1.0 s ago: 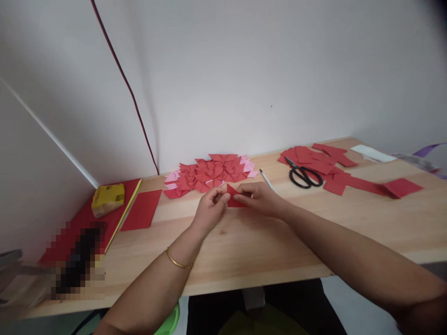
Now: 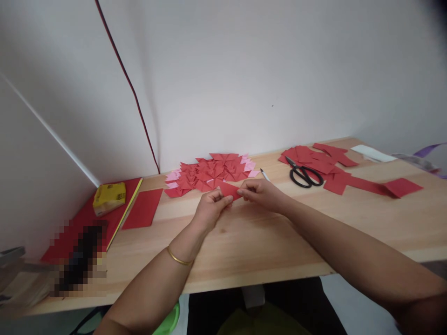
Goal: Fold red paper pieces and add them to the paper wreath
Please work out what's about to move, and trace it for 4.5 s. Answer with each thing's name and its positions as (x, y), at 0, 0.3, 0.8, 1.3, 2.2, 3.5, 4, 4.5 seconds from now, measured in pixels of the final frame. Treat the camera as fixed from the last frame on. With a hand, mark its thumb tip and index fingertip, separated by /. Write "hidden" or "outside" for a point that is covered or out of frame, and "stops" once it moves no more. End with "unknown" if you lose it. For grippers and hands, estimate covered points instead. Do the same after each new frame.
folded red paper piece: (230, 191) (231, 191) (224, 188) (229, 186) (228, 194) (232, 179) (221, 189) (222, 191)
left hand: (232, 195)/(229, 197) (234, 197)/(230, 200) (226, 192)/(220, 200) (223, 189)/(224, 190) (224, 191)/(224, 192) (219, 191)/(229, 185) (226, 189)/(221, 182) (227, 190)/(229, 185)
right hand: (238, 191)/(247, 199) (235, 197)/(243, 202) (248, 178)/(254, 185) (242, 186)/(245, 188) (242, 189)/(242, 186) (235, 187)/(238, 181) (238, 194)/(233, 186) (232, 196)/(238, 195)

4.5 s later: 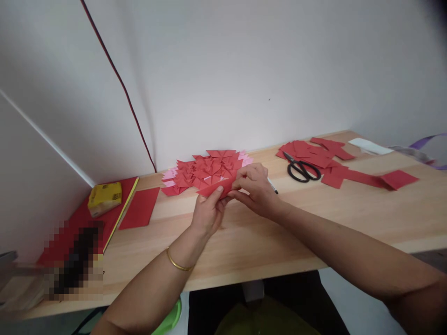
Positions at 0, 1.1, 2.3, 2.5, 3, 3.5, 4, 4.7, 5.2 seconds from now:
folded red paper piece: (219, 188) (220, 190) (227, 194) (228, 192) (229, 191) (228, 191) (231, 189) stops
left hand: (224, 187)/(226, 181) (227, 189)/(229, 185) (235, 194)/(237, 194) (236, 195)/(236, 192) (234, 194)/(232, 192) (235, 193)/(235, 192) (230, 188)/(233, 190) (239, 195)/(235, 198) (236, 195)/(231, 199)
right hand: (229, 193)/(235, 191) (231, 189)/(239, 194) (237, 191)/(236, 193) (238, 188)/(237, 191) (238, 188)/(234, 192) (236, 192)/(235, 195) (234, 187)/(237, 191) stops

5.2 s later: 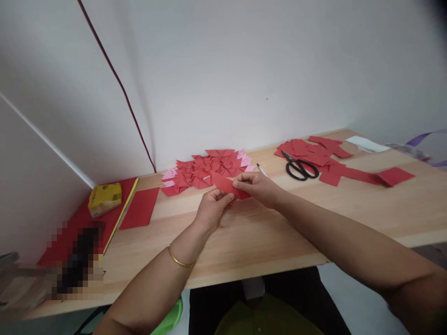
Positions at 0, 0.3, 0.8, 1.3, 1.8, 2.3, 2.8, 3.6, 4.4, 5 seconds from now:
folded red paper piece: (230, 186) (227, 184) (228, 183) (230, 187) (222, 183) (221, 185) (220, 185) (219, 188) (220, 191) (229, 192)
left hand: (235, 194)/(230, 197) (231, 191)/(227, 193) (226, 187)/(224, 191) (232, 192)/(231, 191) (229, 189)/(225, 184) (221, 183)/(226, 182) (226, 186)/(227, 183) (226, 187)/(228, 185) (229, 192)/(231, 186) (228, 200)/(232, 198)
right hand: (233, 183)/(235, 189) (232, 194)/(231, 188) (235, 195)/(231, 188) (233, 188)/(236, 188) (233, 188)/(237, 185) (233, 187)/(237, 189) (233, 186)/(239, 191) (233, 188)/(238, 192) stops

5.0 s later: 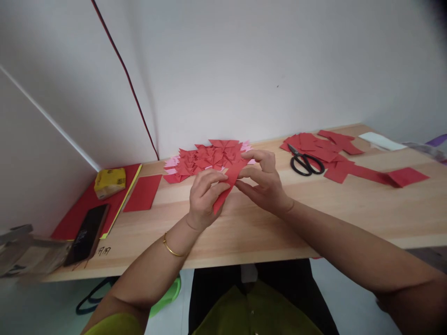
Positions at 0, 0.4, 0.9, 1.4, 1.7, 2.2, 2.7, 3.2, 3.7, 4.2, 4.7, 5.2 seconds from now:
folded red paper piece: (229, 181) (229, 181) (225, 177) (225, 176) (223, 174) (223, 176) (224, 177) (224, 177) (225, 178) (228, 177) stops
left hand: (228, 190)/(231, 188) (228, 184)/(226, 180) (230, 183)/(229, 178) (228, 180)/(227, 177) (228, 180)/(226, 177) (229, 181)/(229, 178) (230, 181)/(229, 177) (230, 181)/(229, 177) (229, 180)/(229, 179) (236, 186)/(233, 187) (238, 188)/(233, 186) (242, 189)/(237, 192)

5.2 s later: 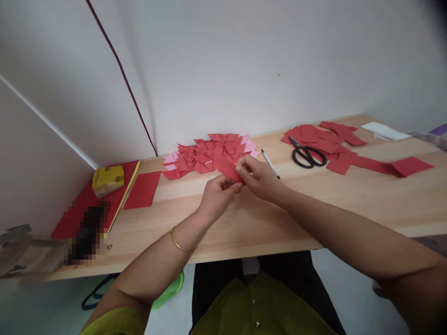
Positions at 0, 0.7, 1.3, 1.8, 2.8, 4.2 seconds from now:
left hand: (242, 183)/(238, 186) (225, 169)/(231, 178) (230, 174)/(227, 182) (226, 171)/(228, 178) (226, 171)/(221, 176) (235, 178)/(233, 171)
right hand: (237, 169)/(241, 173) (240, 167)/(244, 173) (238, 185)/(235, 175) (243, 181)/(240, 172) (245, 173)/(243, 162) (237, 174)/(238, 171)

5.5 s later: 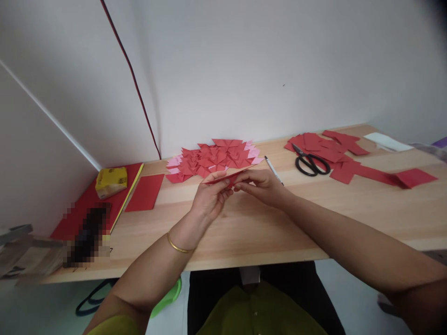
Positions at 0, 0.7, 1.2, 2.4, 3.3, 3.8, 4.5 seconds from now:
left hand: (231, 182)/(225, 174) (234, 184)/(227, 174) (234, 185)/(229, 175) (235, 184)/(233, 177) (230, 177)/(233, 174) (236, 182)/(234, 177) (234, 182)/(234, 179)
right hand: (238, 187)/(234, 185) (235, 184)/(238, 184) stops

